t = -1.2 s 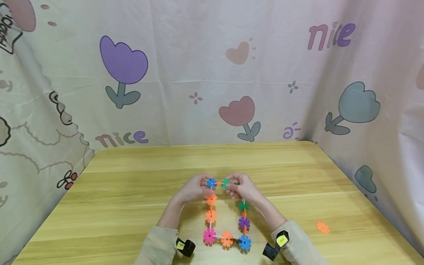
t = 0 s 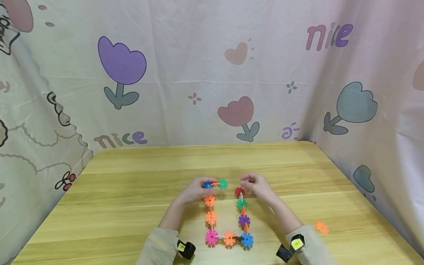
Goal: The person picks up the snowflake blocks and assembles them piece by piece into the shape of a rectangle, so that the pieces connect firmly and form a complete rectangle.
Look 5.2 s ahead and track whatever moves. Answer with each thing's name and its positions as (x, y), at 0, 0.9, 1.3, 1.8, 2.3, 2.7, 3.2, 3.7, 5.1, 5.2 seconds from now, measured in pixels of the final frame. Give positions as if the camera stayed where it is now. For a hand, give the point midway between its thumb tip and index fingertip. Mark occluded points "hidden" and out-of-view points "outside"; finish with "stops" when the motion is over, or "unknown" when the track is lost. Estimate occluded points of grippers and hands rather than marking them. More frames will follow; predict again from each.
orange snowflake block: (321, 227) (321, 227) (322, 229) (321, 229) (310, 219) (288, 199) (265, 184) (243, 180) (231, 182) (231, 183)
right hand: (237, 184) (305, 205) (319, 224) (317, 231) (306, 220) (283, 201) (262, 185) (239, 181) (228, 186) (228, 186)

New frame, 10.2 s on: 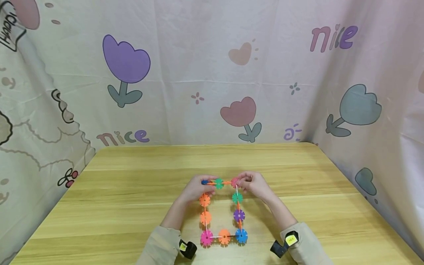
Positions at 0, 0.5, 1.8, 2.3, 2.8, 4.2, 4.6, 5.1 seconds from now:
multicolored snowflake block frame: (222, 212) (222, 212) (220, 212) (219, 211) (218, 211) (218, 193) (219, 190) (220, 187)
orange snowflake block: (227, 183) (227, 182) (227, 183) (224, 182) (224, 183) (210, 169) (204, 169) (200, 177)
left hand: (213, 185) (213, 185) (213, 186) (212, 184) (211, 184) (198, 179) (196, 183) (196, 185)
right hand: (233, 184) (233, 183) (230, 184) (237, 192) (236, 228) (240, 194) (238, 187) (237, 177)

